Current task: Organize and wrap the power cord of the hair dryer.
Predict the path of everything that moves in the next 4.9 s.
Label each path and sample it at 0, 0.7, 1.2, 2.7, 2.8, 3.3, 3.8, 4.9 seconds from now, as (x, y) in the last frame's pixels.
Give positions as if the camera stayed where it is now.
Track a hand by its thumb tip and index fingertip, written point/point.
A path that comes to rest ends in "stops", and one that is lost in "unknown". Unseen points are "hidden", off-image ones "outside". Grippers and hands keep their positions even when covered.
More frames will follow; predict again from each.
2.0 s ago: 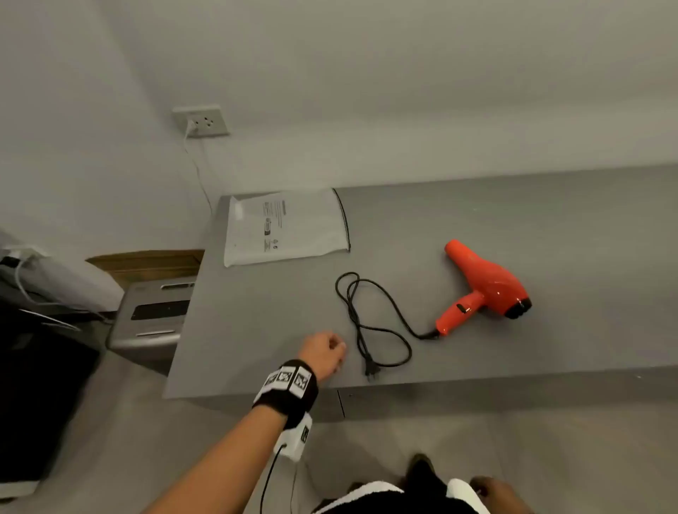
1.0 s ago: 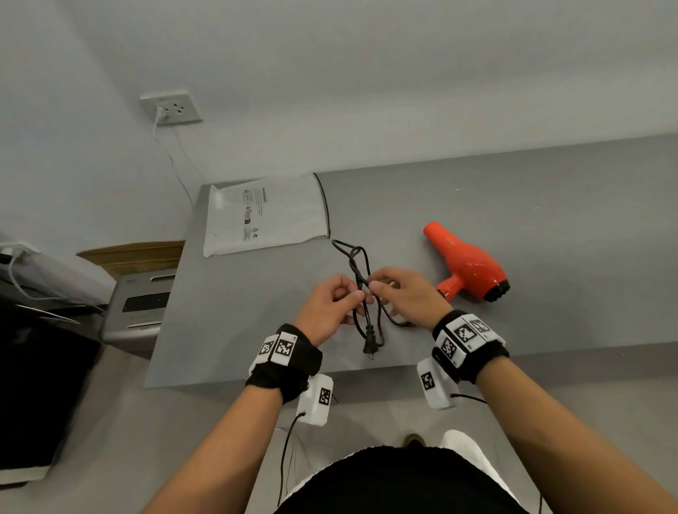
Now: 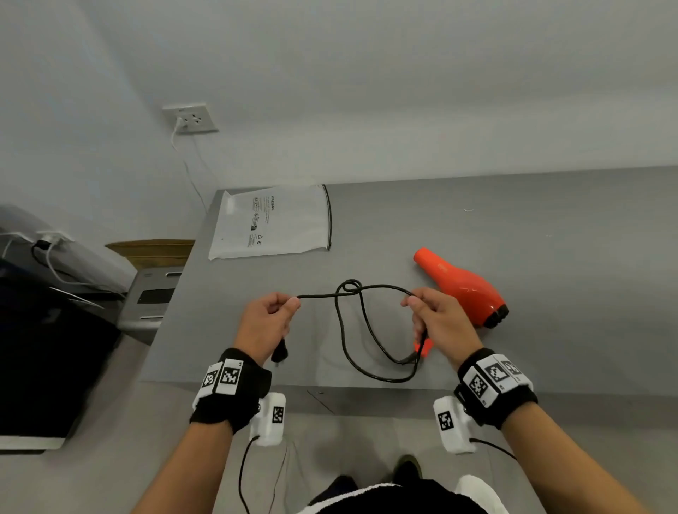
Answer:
orange hair dryer: (464, 290) (464, 290) (464, 290) (464, 290) (464, 290) (464, 290) (464, 290) (330, 339)
black power cord: (366, 323) (337, 318) (331, 295) (320, 309) (338, 316) (349, 313) (338, 303) (334, 250)
left hand: (293, 300)/(297, 308) (323, 289)/(338, 283) (310, 293)/(322, 295) (275, 256)/(279, 248) (296, 269)/(304, 269) (344, 362)/(337, 342) (343, 333)/(347, 341) (295, 241)/(311, 259)
right hand: (413, 298)/(404, 307) (346, 330)/(345, 343) (376, 283)/(371, 295) (362, 246)/(353, 263) (370, 250)/(360, 265) (407, 286)/(416, 268) (377, 338)/(379, 335) (347, 221)/(352, 234)

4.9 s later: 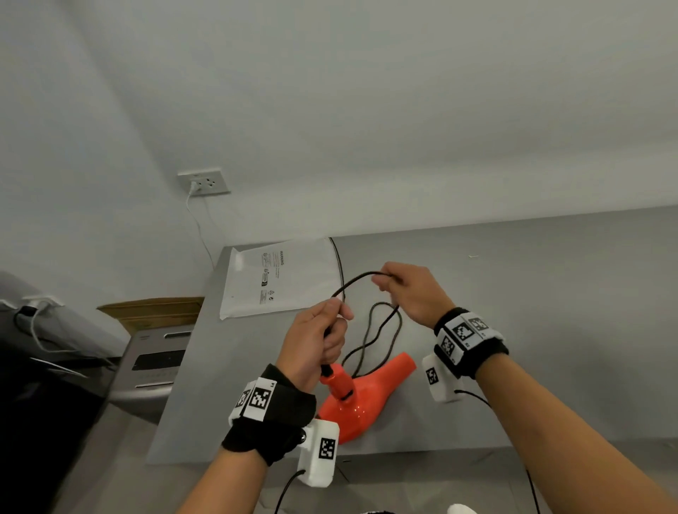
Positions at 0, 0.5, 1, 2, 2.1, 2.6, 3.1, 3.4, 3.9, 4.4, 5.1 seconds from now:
orange hair dryer: (362, 400) (357, 393) (363, 389) (365, 384) (366, 385) (366, 391) (369, 397) (373, 391) (373, 390) (369, 395) (369, 389)
black power cord: (369, 307) (352, 313) (397, 311) (374, 301) (366, 300) (375, 304) (390, 310) (368, 301) (378, 305) (382, 320) (369, 305)
left hand: (332, 301)/(351, 319) (325, 278)/(347, 274) (370, 290)/(393, 295) (368, 292)/(385, 283) (369, 291)/(381, 273) (369, 288)/(383, 282) (380, 288)/(367, 324) (374, 298)/(390, 295) (378, 280)/(393, 320) (384, 298)/(377, 320) (355, 285)/(359, 303)
right hand: (377, 277)/(383, 289) (369, 365)/(378, 365) (385, 299)/(401, 286) (392, 302)/(409, 317) (386, 330)/(392, 327) (404, 287)/(391, 276) (384, 299)/(382, 299) (383, 314)/(389, 320) (396, 292)/(385, 276) (390, 305)/(403, 311) (427, 367)/(426, 368)

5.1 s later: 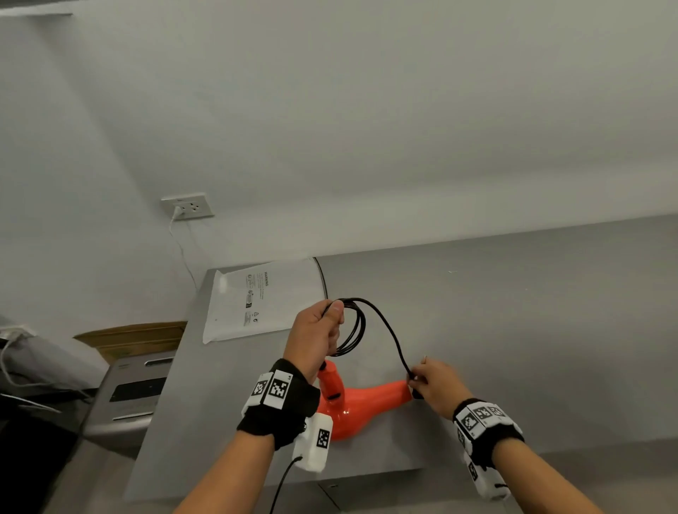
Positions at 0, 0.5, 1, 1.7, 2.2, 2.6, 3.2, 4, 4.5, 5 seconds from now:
black power cord: (352, 323) (363, 312) (367, 322) (358, 331) (357, 327) (367, 326) (348, 326) (333, 320) (360, 314) (360, 320)
left hand: (337, 304)/(341, 321) (342, 299)/(344, 319) (353, 306)/(350, 329) (344, 302)/(342, 321) (345, 297)/(344, 318) (352, 304)/(352, 325) (338, 299)/(339, 319) (312, 287)/(316, 303) (348, 287)/(355, 306) (363, 309)/(365, 313)
right hand: (412, 383)/(411, 384) (387, 306)/(382, 307) (353, 322)/(348, 311) (433, 360)/(439, 379) (379, 327)/(376, 327) (362, 338)/(371, 338) (358, 357)/(357, 358) (432, 387)/(435, 386) (365, 331)/(372, 340) (368, 320)/(386, 318)

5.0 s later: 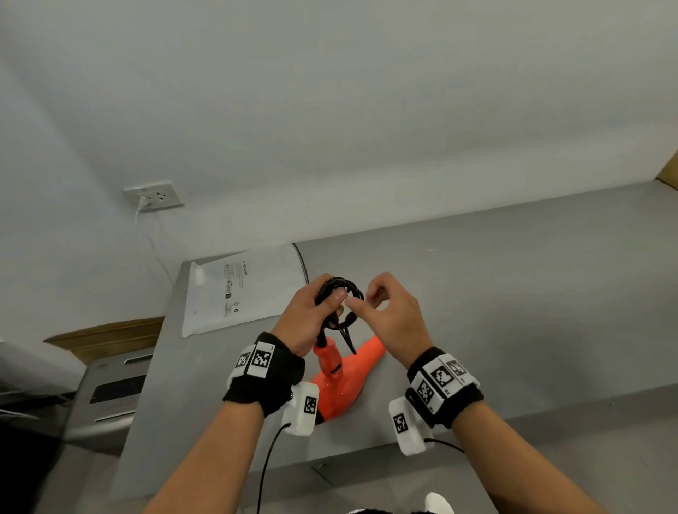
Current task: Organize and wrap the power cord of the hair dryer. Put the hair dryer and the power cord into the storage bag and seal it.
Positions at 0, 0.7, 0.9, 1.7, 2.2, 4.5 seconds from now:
orange hair dryer: (343, 382) (335, 373) (332, 368) (330, 372) (341, 364) (372, 367)
black power cord: (340, 302) (342, 294) (337, 296) (337, 299) (345, 297) (453, 339)
left hand: (343, 291)/(345, 295) (272, 296)/(273, 281) (262, 280)/(264, 271) (339, 287)/(319, 293) (328, 283)/(342, 265) unknown
right hand: (348, 301)/(366, 298) (358, 284)/(357, 291) (352, 286)/(347, 293) (349, 280)/(338, 276) (358, 298)/(354, 282) unknown

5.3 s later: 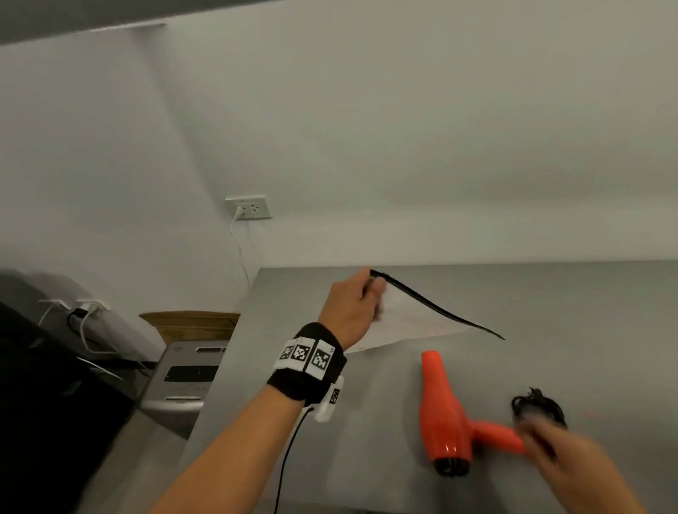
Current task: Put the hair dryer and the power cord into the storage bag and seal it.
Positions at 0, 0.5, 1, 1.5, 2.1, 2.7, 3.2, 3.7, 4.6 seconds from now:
translucent white zip storage bag: (355, 357) (414, 427) (420, 415) (399, 401) (441, 363) (399, 367) (417, 372) (418, 392) (365, 394)

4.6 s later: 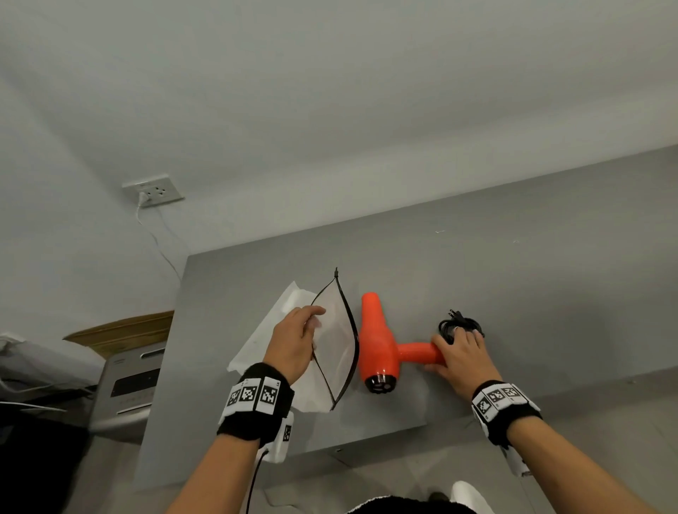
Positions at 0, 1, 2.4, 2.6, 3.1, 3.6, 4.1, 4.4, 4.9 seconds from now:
orange hair dryer: (380, 348) (372, 274) (346, 281) (357, 277) (355, 309) (353, 347) (338, 355) (336, 354) (317, 364)
black power cord: (460, 329) (430, 400) (405, 379) (404, 367) (385, 354) (364, 339) (340, 322) (329, 314) (292, 337)
translucent white zip storage bag: (305, 344) (300, 321) (360, 285) (372, 284) (400, 325) (373, 334) (337, 323) (339, 319) (328, 334)
left hand: (309, 318)/(324, 311) (302, 297)/(318, 262) (403, 341)/(408, 311) (382, 344)/(383, 321) (406, 289)/(406, 247) (349, 259)/(355, 264) (261, 280)/(268, 281) (269, 285)/(281, 289) (272, 285)/(283, 282)
right hand: (427, 368)/(438, 349) (416, 318)/(402, 336) (395, 329)/(395, 329) (406, 323)/(405, 319) unknown

